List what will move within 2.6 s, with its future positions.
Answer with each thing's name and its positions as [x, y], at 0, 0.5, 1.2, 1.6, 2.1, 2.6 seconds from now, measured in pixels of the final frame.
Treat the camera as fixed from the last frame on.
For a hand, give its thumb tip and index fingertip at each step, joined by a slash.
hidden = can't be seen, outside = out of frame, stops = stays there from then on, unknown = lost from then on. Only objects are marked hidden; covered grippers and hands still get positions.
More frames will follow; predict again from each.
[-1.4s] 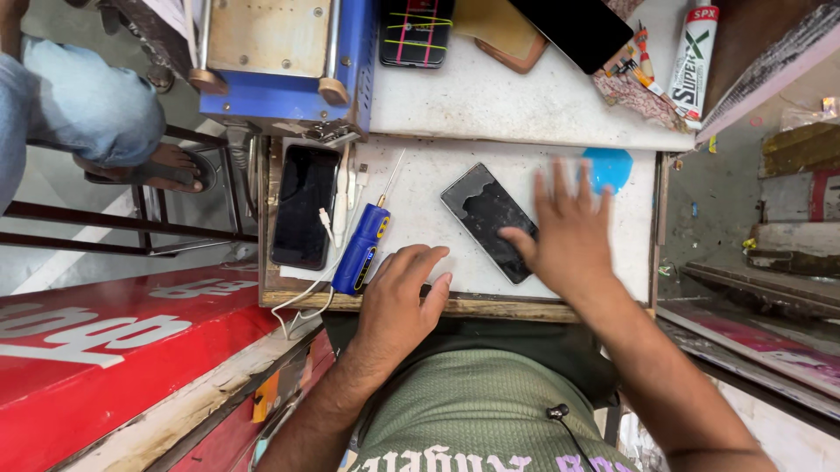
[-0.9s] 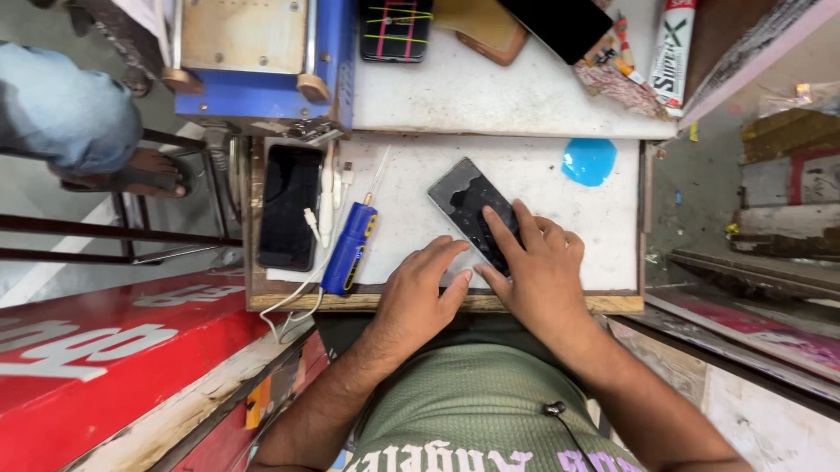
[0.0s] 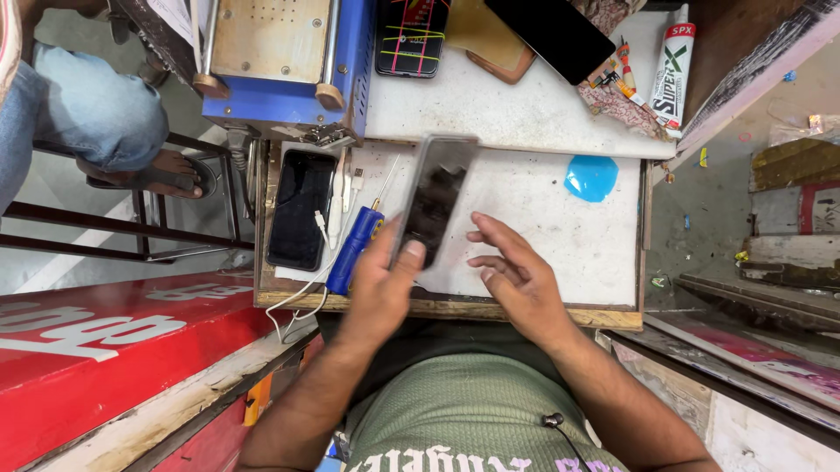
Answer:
smartphone with cracked screen and pale back: [434, 202] [258, 13] [275, 25] [283, 30] [289, 33] [290, 32]
left hand: [419, 244]/[422, 210] [268, 78]/[253, 16] [299, 104]/[282, 19] [328, 90]/[301, 7] [330, 6]/outside outside
right hand: [488, 272]/[483, 221] [505, 256]/[492, 240] [498, 256]/[483, 242] stops

